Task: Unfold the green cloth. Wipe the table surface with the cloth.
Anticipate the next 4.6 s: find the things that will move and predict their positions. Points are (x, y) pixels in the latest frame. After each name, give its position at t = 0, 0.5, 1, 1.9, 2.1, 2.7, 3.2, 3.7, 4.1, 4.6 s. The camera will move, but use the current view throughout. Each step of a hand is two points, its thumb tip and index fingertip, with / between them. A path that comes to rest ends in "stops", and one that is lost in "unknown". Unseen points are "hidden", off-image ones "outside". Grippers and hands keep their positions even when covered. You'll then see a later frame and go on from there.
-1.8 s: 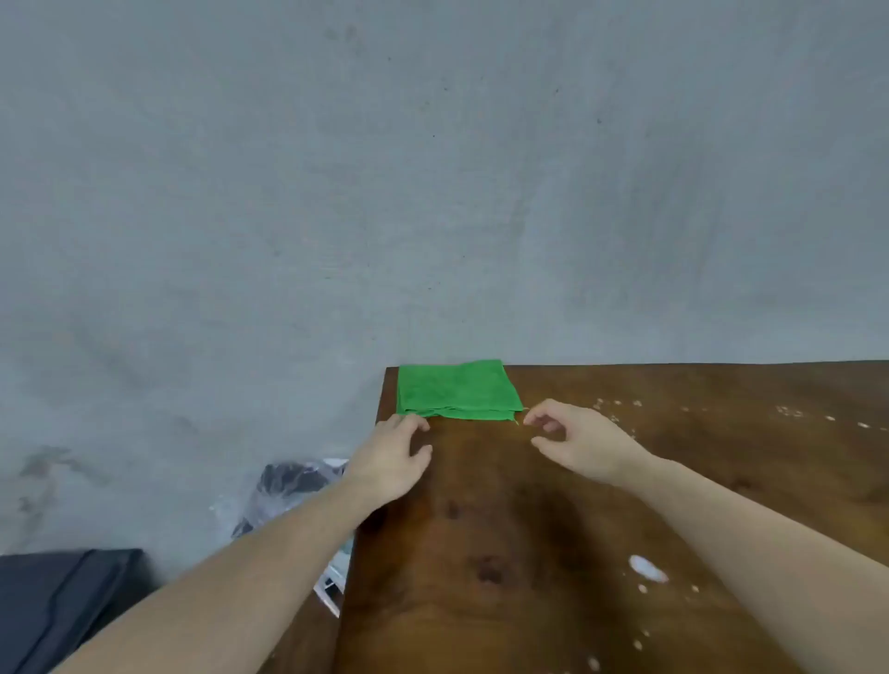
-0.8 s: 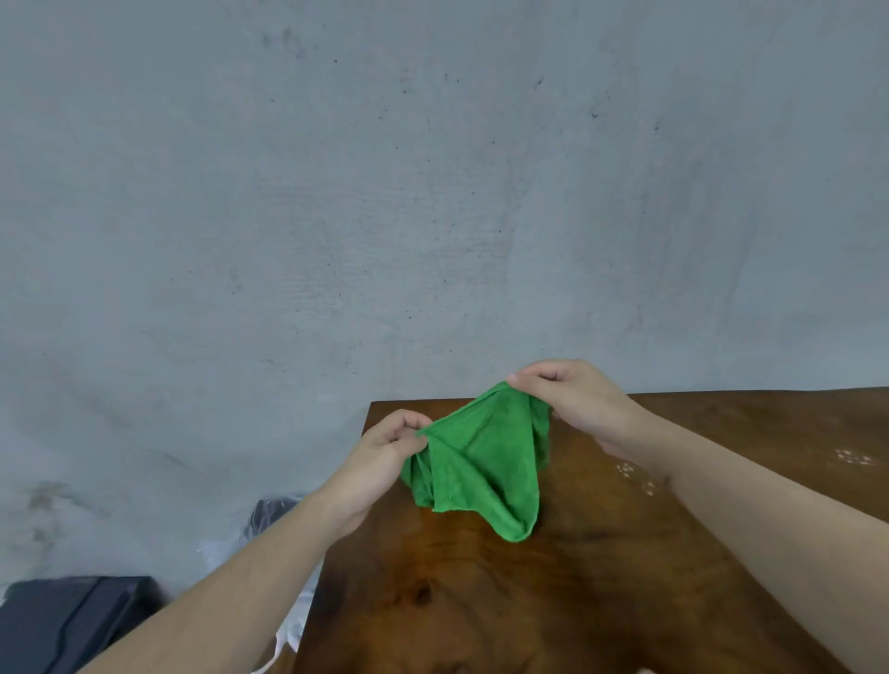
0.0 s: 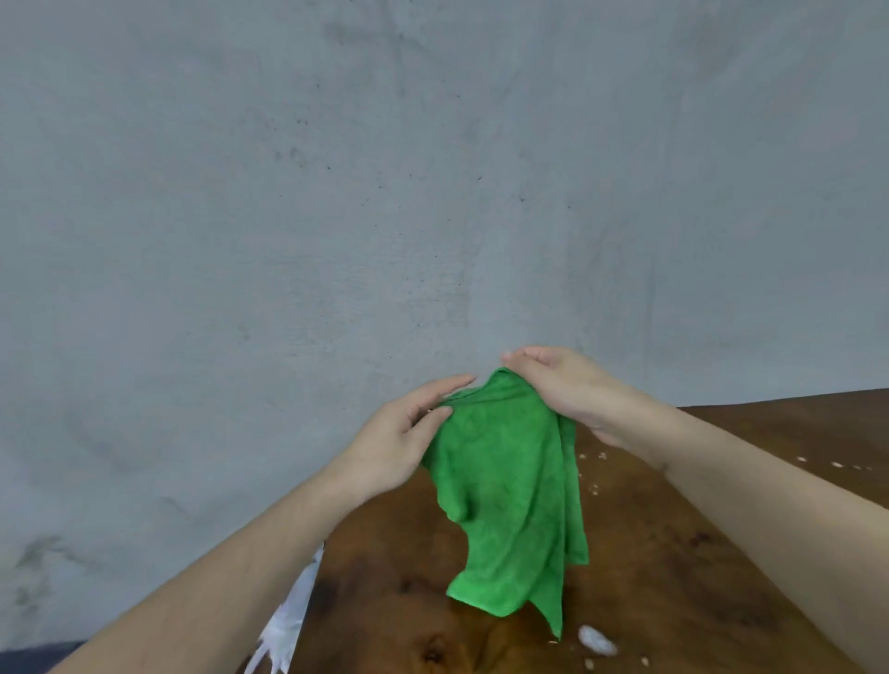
green cloth: (510, 493) (564, 506) (582, 505) (599, 506) (555, 486) (497, 528) (485, 480) (433, 528) (417, 479) (468, 646)
left hand: (444, 408)/(475, 382) (466, 400)/(481, 386) (549, 462)/(559, 449) (451, 512)/(446, 507) (419, 494)/(402, 509) (402, 481)/(401, 469) (341, 557)/(328, 538) (329, 561)/(331, 542) (320, 556)/(326, 544) (287, 645)/(310, 633)
right hand: (498, 351)/(493, 379) (544, 407)/(534, 398) (556, 372)/(544, 404) (647, 385)/(627, 392) (653, 398)/(636, 409) (493, 493)/(489, 472) (432, 462)/(444, 438) (420, 489)/(416, 463) (371, 464)/(370, 444) (433, 658)/(395, 616)

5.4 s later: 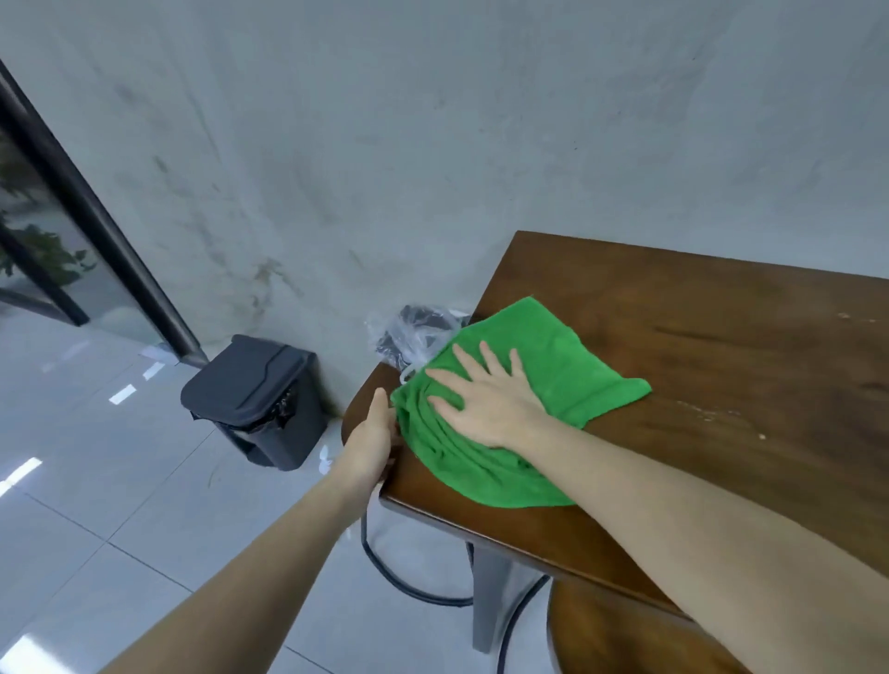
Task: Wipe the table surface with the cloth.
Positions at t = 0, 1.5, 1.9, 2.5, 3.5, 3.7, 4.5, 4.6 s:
green cloth: (508, 403) (671, 545) (693, 382) (771, 566) (671, 330) (703, 312) (704, 310) (743, 306)
left hand: (385, 390)/(426, 413) (535, 424)/(534, 399) (571, 413)/(559, 401) (566, 425)/(556, 402) (637, 367)/(610, 340) (642, 366)/(611, 341) (674, 358)/(649, 338) (674, 358)/(647, 339)
right hand: (431, 395)/(429, 363) (670, 497)/(644, 440) (669, 338)/(662, 314) (705, 571)/(650, 514) (664, 287)/(639, 272) (710, 279)/(694, 264) (713, 280)/(689, 266) (752, 281)/(728, 266)

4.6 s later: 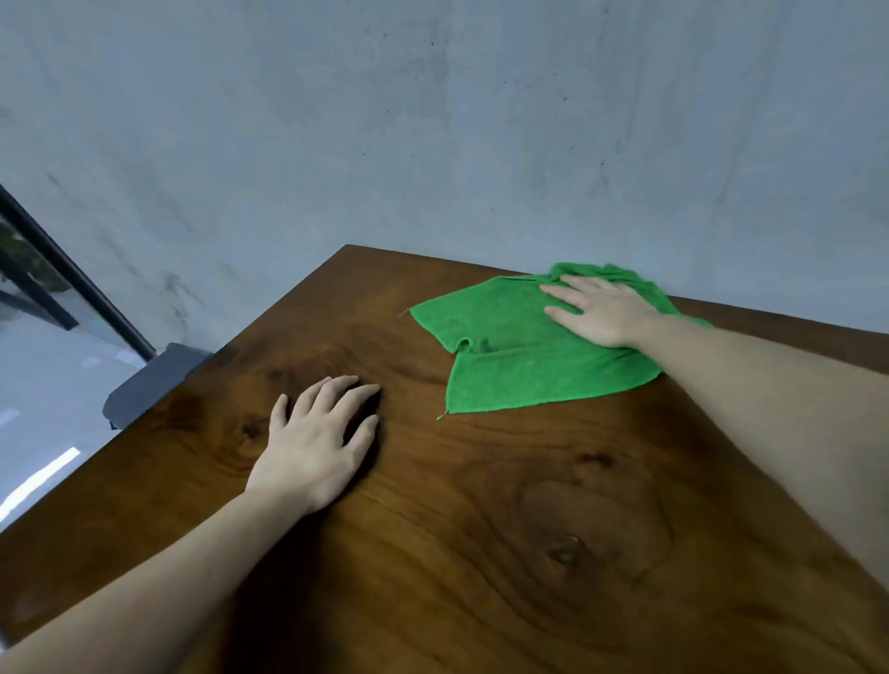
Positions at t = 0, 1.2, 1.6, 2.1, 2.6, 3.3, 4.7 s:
green cloth: (549, 335) (641, 547) (657, 536) outside outside outside outside
left hand: (372, 412)/(376, 383) (412, 570)/(436, 518) (393, 569)/(413, 520) outside/(457, 668) outside outside (690, 450)/(657, 405)
right hand: (545, 307)/(543, 285) (597, 521)/(591, 444) (533, 529)/(545, 454) outside outside outside (807, 380)/(789, 340)

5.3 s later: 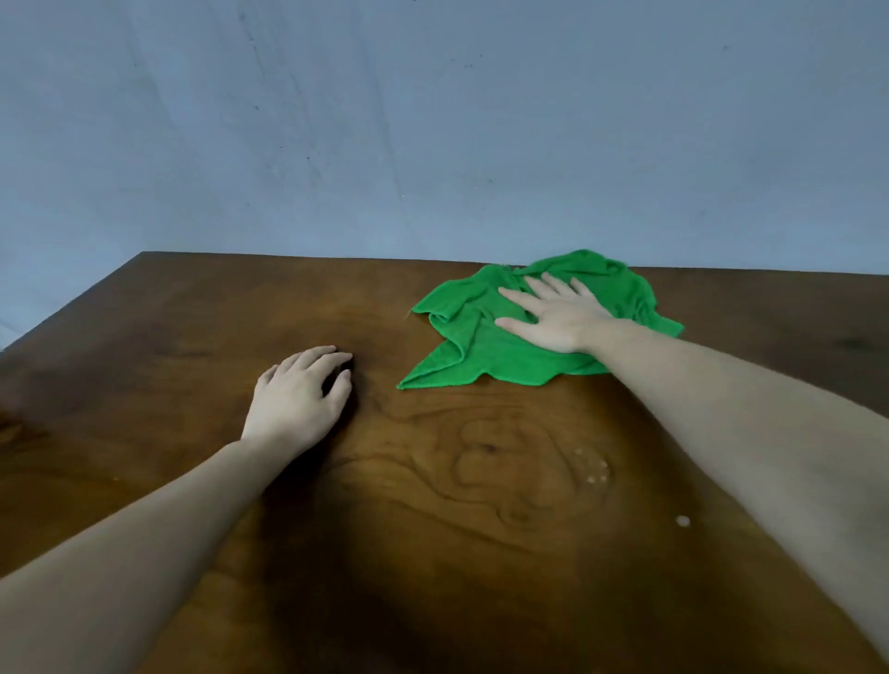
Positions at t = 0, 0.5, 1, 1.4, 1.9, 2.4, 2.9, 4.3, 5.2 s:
green cloth: (535, 320) (561, 627) (640, 593) outside outside outside (709, 536) outside outside
left hand: (347, 370)/(350, 352) (387, 588)/(399, 528) (413, 656)/(429, 600) (387, 639)/(398, 596) outside/(471, 650) outside/(489, 643) (561, 491)/(554, 447) (797, 577)/(749, 533) outside/(877, 602)
right hand: (497, 319)/(502, 288) outside/(457, 568) (589, 570)/(581, 477) outside/(459, 594) outside outside (640, 527)/(596, 452) outside/(798, 582) outside

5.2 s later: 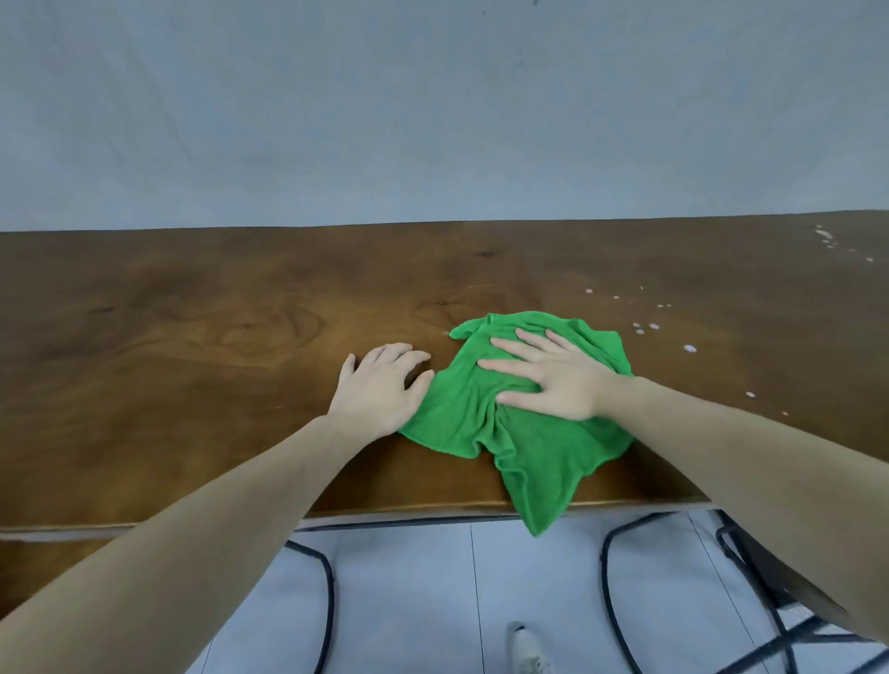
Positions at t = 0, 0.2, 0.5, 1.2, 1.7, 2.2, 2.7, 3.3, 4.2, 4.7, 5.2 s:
green cloth: (531, 403) (520, 362) (509, 299) (531, 248) (568, 268) (608, 286) (707, 439) (777, 420) (671, 293) (606, 244) (675, 244)
left hand: (428, 368)/(429, 353) (442, 339)/(440, 326) (451, 293)/(447, 282) (454, 272)/(441, 260) (504, 292)/(490, 276) (542, 335)/(527, 313) (590, 434)/(572, 406) (651, 430)/(626, 404) (617, 290)/(599, 278) stops
right hand: (499, 394)/(478, 358) (490, 348)/(474, 320) (480, 290)/(464, 274) (523, 238)/(514, 228) (565, 276)/(534, 269) (587, 302)/(558, 281) (680, 491)/(624, 433) (761, 390)/(735, 358) (649, 285)/(616, 273) (590, 236)/(567, 228) (662, 235)/(644, 226)

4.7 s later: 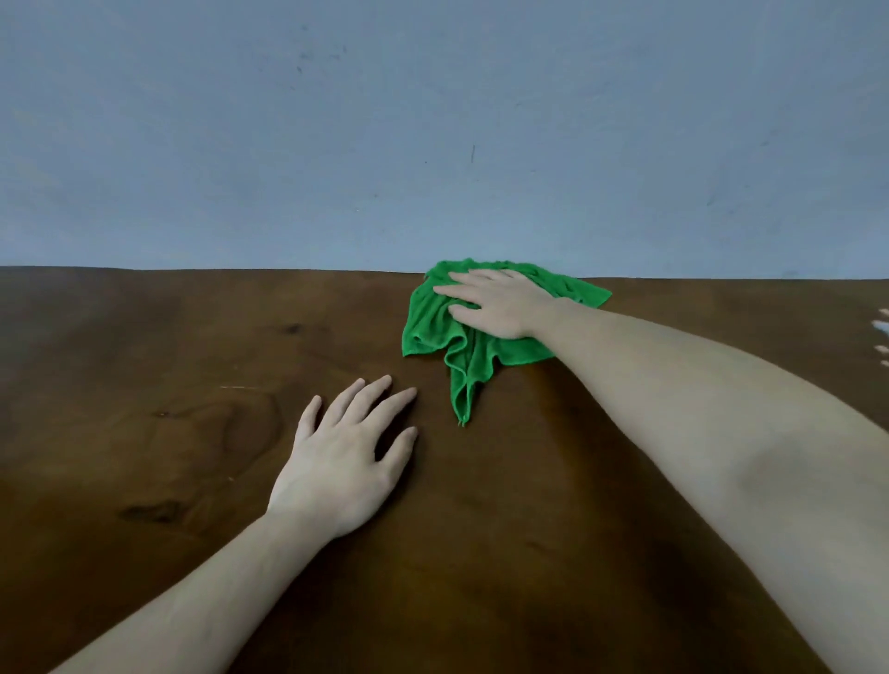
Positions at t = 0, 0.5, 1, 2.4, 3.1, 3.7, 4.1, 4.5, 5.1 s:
green cloth: (489, 317) (601, 323) (610, 545) (775, 582) (731, 323) (829, 511) outside outside outside
left hand: (409, 426)/(409, 379) (409, 426)/(409, 385) (429, 556)/(435, 504) (592, 505)/(581, 460) (633, 461)/(597, 410) (657, 508)/(632, 462) outside outside outside/(848, 514)
right hand: (451, 307)/(438, 288) (571, 311)/(562, 289) (516, 584)/(500, 492) (722, 577)/(652, 489) (709, 305)/(683, 286) (774, 557)/(711, 445) outside outside outside

